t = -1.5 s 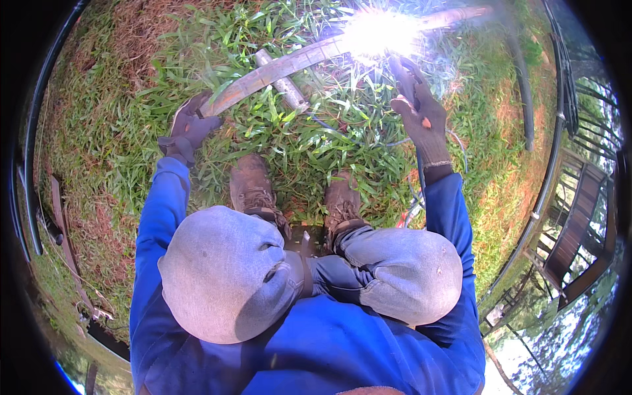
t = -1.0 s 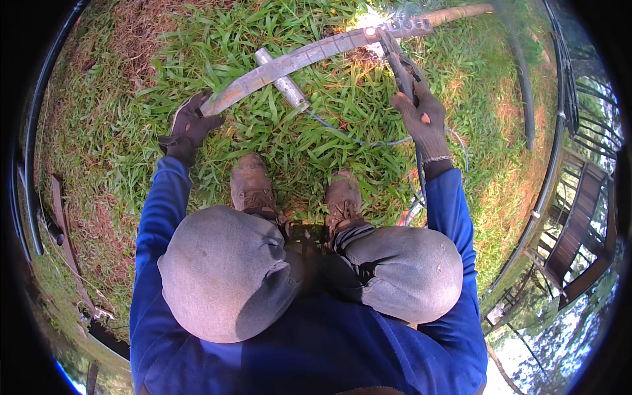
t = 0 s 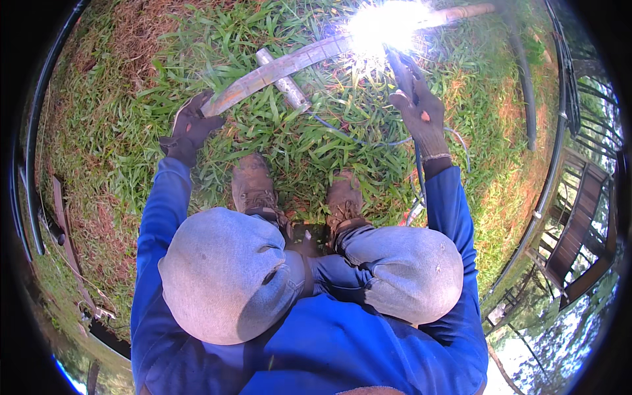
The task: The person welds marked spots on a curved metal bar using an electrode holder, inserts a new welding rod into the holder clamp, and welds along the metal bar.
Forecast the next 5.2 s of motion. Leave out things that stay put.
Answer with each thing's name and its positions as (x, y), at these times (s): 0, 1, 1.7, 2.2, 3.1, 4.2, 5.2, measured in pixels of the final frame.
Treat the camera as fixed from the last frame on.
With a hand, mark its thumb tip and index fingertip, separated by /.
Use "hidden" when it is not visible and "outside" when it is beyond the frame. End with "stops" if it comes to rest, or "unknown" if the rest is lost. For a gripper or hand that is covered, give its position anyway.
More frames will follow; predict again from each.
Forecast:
curved metal bar with holes: (306, 56) (305, 57) (305, 57) (306, 57) (320, 52) (320, 43) (333, 43)
black electrode holder: (401, 74) (399, 71) (396, 66) (396, 70) (392, 64) (463, 136) (434, 123)
left hand: (222, 120)/(209, 92) (221, 121)/(209, 91) (221, 121)/(210, 91) (224, 120)/(210, 92) (224, 113)/(219, 87) (223, 136)/(211, 123) (236, 118)/(228, 103)
right hand: (393, 96)/(406, 92) (392, 95)/(405, 93) (390, 93)/(403, 93) (391, 91)/(402, 84) (387, 89)/(399, 81) (449, 148)/(446, 151) (417, 146)/(430, 141)

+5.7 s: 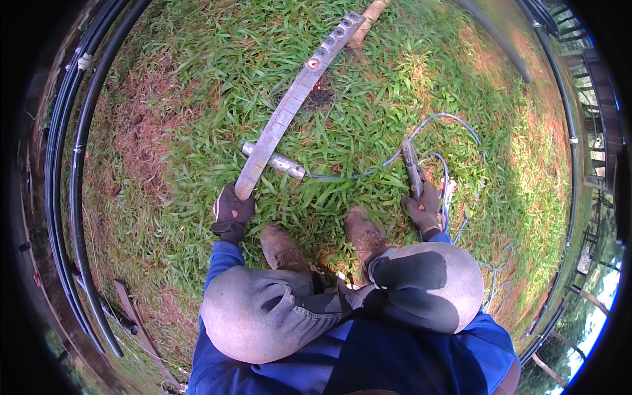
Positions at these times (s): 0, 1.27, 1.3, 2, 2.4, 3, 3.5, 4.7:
black electrode holder: (413, 172) (404, 195) stops
left hand: (250, 197)/(238, 187) (275, 236)/(267, 224) (282, 242)/(278, 233) (299, 240)/(297, 231) (298, 247)/(296, 238) (294, 258)/(293, 249) (289, 261)/(287, 253) (283, 205)/(290, 202)
right hand: (403, 197)/(419, 186) (448, 183)/(455, 182) (448, 181)/(455, 179) (452, 177)/(457, 176) (449, 173)/(454, 174) (450, 161)/(457, 158) (446, 155)/(452, 156) (378, 167)/(393, 137)

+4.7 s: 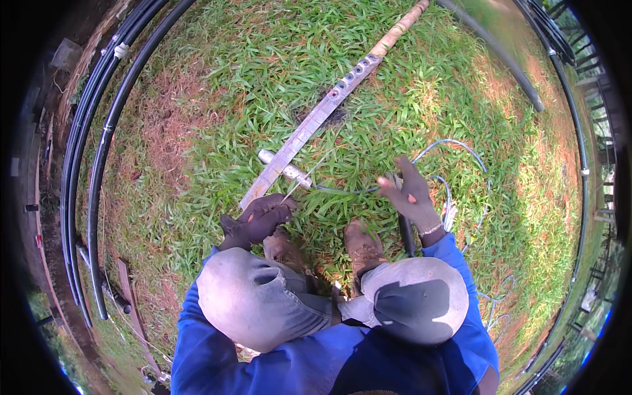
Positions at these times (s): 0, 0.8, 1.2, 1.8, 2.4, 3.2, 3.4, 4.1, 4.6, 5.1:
black electrode holder: (405, 225) (415, 190) (420, 161) (389, 188) (386, 194) (457, 196) (451, 188) (452, 190) (437, 182) (425, 182)
thin welding rod: (307, 175) (282, 177) (304, 164) (324, 177) (323, 187) (427, 91) (428, 86) (415, 97) (395, 109) (378, 112)
left hand: (287, 209)/(295, 208) (256, 203)/(262, 193) (266, 181)/(270, 167) (279, 182)/(285, 168) (281, 192)/(289, 176) (261, 203)/(253, 186) (259, 198)/(251, 185) (253, 229)/(244, 216) (258, 219)/(248, 207) (260, 213)/(251, 201)
right hand: (378, 184)/(396, 157) (411, 217)/(428, 196) (425, 186)/(441, 150) (403, 200)/(419, 161) (401, 205)/(414, 166) (445, 216)/(446, 216) (437, 224)/(441, 208) (429, 236)/(451, 213) (429, 231)/(450, 204) (429, 225)/(439, 198)

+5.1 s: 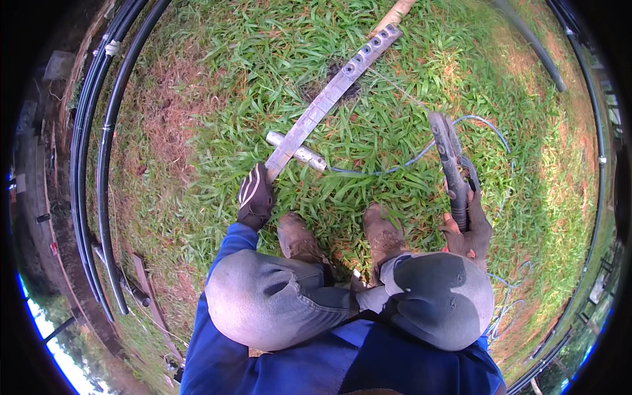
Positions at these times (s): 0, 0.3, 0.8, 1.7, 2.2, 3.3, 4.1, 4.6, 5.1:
curved metal bar with holes: (325, 101) (321, 99) (322, 99) (293, 85) (326, 83) (333, 98) (327, 96) stops
black electrode holder: (451, 168) (447, 167) (455, 163) (499, 178) (498, 175) (495, 178) (471, 169) (445, 161) (441, 160)
thin welding rod: (397, 87) (391, 88) (405, 77) (492, 77) (492, 86) (488, 92) (419, 83) (385, 88) (382, 89)
left hand: (272, 198)/(262, 186) (273, 198)/(263, 186) (274, 191)/(264, 179) (257, 222)/(250, 218) (263, 232)/(254, 219) (271, 233)/(263, 222) (276, 185)/(270, 176) (273, 177)/(269, 173) (273, 175)/(269, 172)
right hand: (454, 214)/(465, 184) (453, 213)/(463, 182) (451, 209)/(467, 181) (475, 205)/(487, 191) (472, 206)/(482, 194) (470, 205)/(483, 192) (460, 216)/(482, 194) (451, 200)/(458, 178) (447, 203)/(456, 173)

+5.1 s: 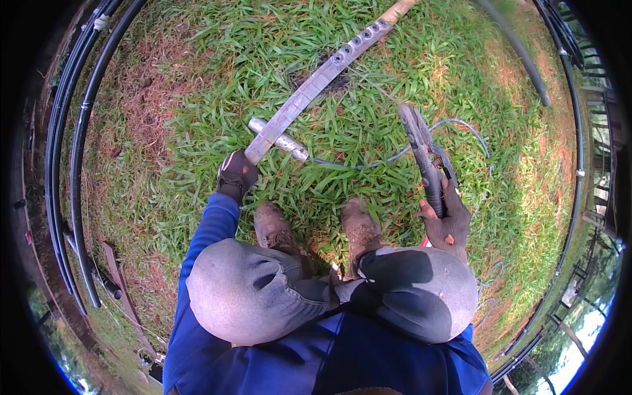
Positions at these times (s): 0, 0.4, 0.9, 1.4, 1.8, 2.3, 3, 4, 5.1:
curved metal bar with holes: (311, 88) (311, 88) (311, 87) (312, 86) (311, 87) (296, 93) (296, 93) (296, 93) (308, 89)
black electrode holder: (426, 158) (426, 159) (431, 155) (436, 149) (435, 158) (410, 175) (406, 190) (402, 175) (438, 142)
thin welding rod: (373, 84) (374, 85) (375, 83) (380, 77) (374, 79) (327, 120) (332, 157) (330, 145) (381, 73)
left hand: (251, 163)/(247, 160) (249, 162)/(246, 158) (250, 162)/(249, 160) (251, 159)/(245, 158) (251, 160)/(245, 155) (294, 142)/(302, 89) (324, 162)/(346, 131) (327, 155)/(339, 117) (245, 177)/(238, 162)
right hand: (429, 200)/(440, 172) (427, 201)/(440, 174) (435, 199)/(448, 171) (438, 196)/(450, 167) (445, 204)/(455, 169) (428, 209)/(463, 164) (417, 200)/(450, 169) (415, 203)/(442, 160) (435, 184)/(454, 156)

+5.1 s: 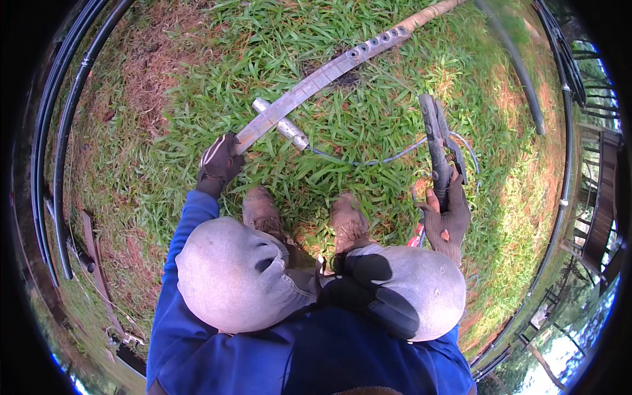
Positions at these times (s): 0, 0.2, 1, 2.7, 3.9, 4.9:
black electrode holder: (437, 150) (435, 146) (432, 144) (429, 138) (427, 136) (424, 132)
right hand: (430, 189)/(451, 166) (429, 187)/(448, 163) (425, 183)/(447, 158) (422, 178)/(444, 154) (417, 179)/(441, 153) (416, 173)/(439, 148)

